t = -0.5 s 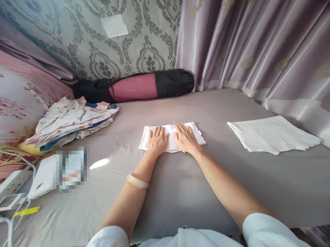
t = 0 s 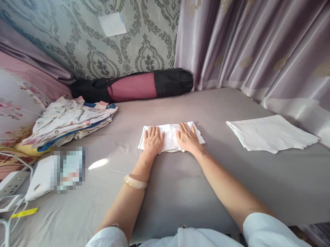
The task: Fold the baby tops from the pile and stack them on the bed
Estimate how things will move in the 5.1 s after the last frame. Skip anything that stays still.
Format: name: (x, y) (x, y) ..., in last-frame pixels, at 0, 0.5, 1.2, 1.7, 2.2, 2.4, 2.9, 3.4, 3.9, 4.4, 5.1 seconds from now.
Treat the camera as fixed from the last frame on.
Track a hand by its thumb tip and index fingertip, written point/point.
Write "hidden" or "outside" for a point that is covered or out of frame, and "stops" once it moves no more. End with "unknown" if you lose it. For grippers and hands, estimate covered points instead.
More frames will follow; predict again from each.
left hand: (163, 133)/(158, 128) (159, 132)/(155, 127) (151, 133)/(147, 127) (148, 132)/(145, 126) (137, 127)/(139, 127) (134, 127)/(137, 127) (132, 129)/(135, 128) (132, 128)/(135, 127) (132, 128)/(135, 127) (131, 128)/(134, 127) (128, 127)/(132, 127)
right hand: (178, 131)/(180, 125) (182, 130)/(184, 124) (188, 129)/(191, 123) (183, 130)/(185, 124) (175, 130)/(176, 124) (174, 132)/(175, 126) (164, 133)/(166, 126) (158, 134)/(160, 126) (153, 134)/(156, 127) (149, 135)/(153, 127) (142, 135)/(145, 127)

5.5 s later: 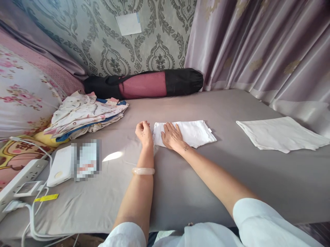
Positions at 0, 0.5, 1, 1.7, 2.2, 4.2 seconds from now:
left hand: (144, 122)/(147, 122) (156, 122)/(157, 120) (170, 128)/(173, 124) (177, 131)/(174, 125) (175, 131)/(173, 126) (171, 125)/(163, 126)
right hand: (163, 132)/(165, 125) (172, 130)/(171, 122) (176, 130)/(176, 123) (186, 128)/(185, 122) (188, 128)/(189, 123) (207, 130)/(208, 133)

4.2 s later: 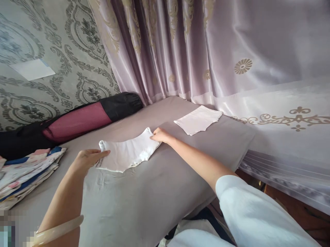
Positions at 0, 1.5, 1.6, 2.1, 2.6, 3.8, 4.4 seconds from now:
folded white baby top: (128, 152) (198, 114) (198, 114) (197, 117) stops
left hand: (113, 151)/(105, 155) (184, 121)/(181, 123) (185, 121)/(182, 124) (186, 124)/(183, 127) unknown
right hand: (151, 139)/(154, 141) (210, 108)/(209, 106) (211, 108)/(210, 107) (209, 110)/(209, 110) (207, 110)/(210, 108) (194, 110)/(195, 108) (190, 114)/(192, 113)

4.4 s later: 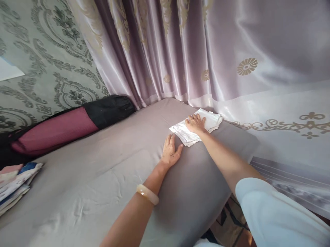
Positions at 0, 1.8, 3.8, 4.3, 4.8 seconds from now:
cream printed button-up baby top: (8, 184) (8, 184) (8, 184) outside outside
left hand: (181, 146)/(174, 136) (125, 167)/(120, 161) outside outside outside
right hand: (187, 119)/(189, 117) (190, 121)/(195, 119) (122, 163)/(125, 154) stops

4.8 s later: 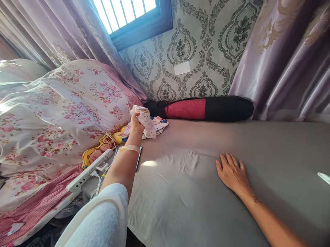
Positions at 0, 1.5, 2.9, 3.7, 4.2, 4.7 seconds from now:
cream printed button-up baby top: (143, 119) (212, 151) (251, 159) (256, 168) (250, 165) (234, 158)
left hand: (141, 111)/(141, 109) (219, 141)/(219, 137) (233, 174)/(230, 178) (229, 165)/(228, 165) (210, 148)/(210, 146) (199, 138)/(195, 138)
right hand: (219, 161)/(221, 156) (234, 152)/(228, 149) (277, 144)/(269, 147) (284, 156)/(270, 154) (270, 152)/(266, 154) (265, 145)/(259, 147)

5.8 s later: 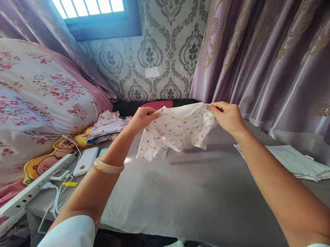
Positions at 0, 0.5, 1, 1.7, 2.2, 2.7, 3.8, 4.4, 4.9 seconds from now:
cream printed button-up baby top: (179, 129) (185, 140) (187, 143) (183, 136) (183, 133) (177, 130) (181, 127) (180, 154) (180, 164)
left hand: (164, 115)/(159, 117) (160, 123)/(158, 124) (162, 129)/(161, 130) (160, 112)/(159, 113) (159, 111)/(159, 113) unknown
right hand: (206, 107)/(204, 109) (204, 112)/(203, 116) (209, 119)/(204, 118) (209, 112)/(207, 114) (208, 110)/(206, 112) (204, 107)/(202, 110) (208, 110)/(206, 110) unknown

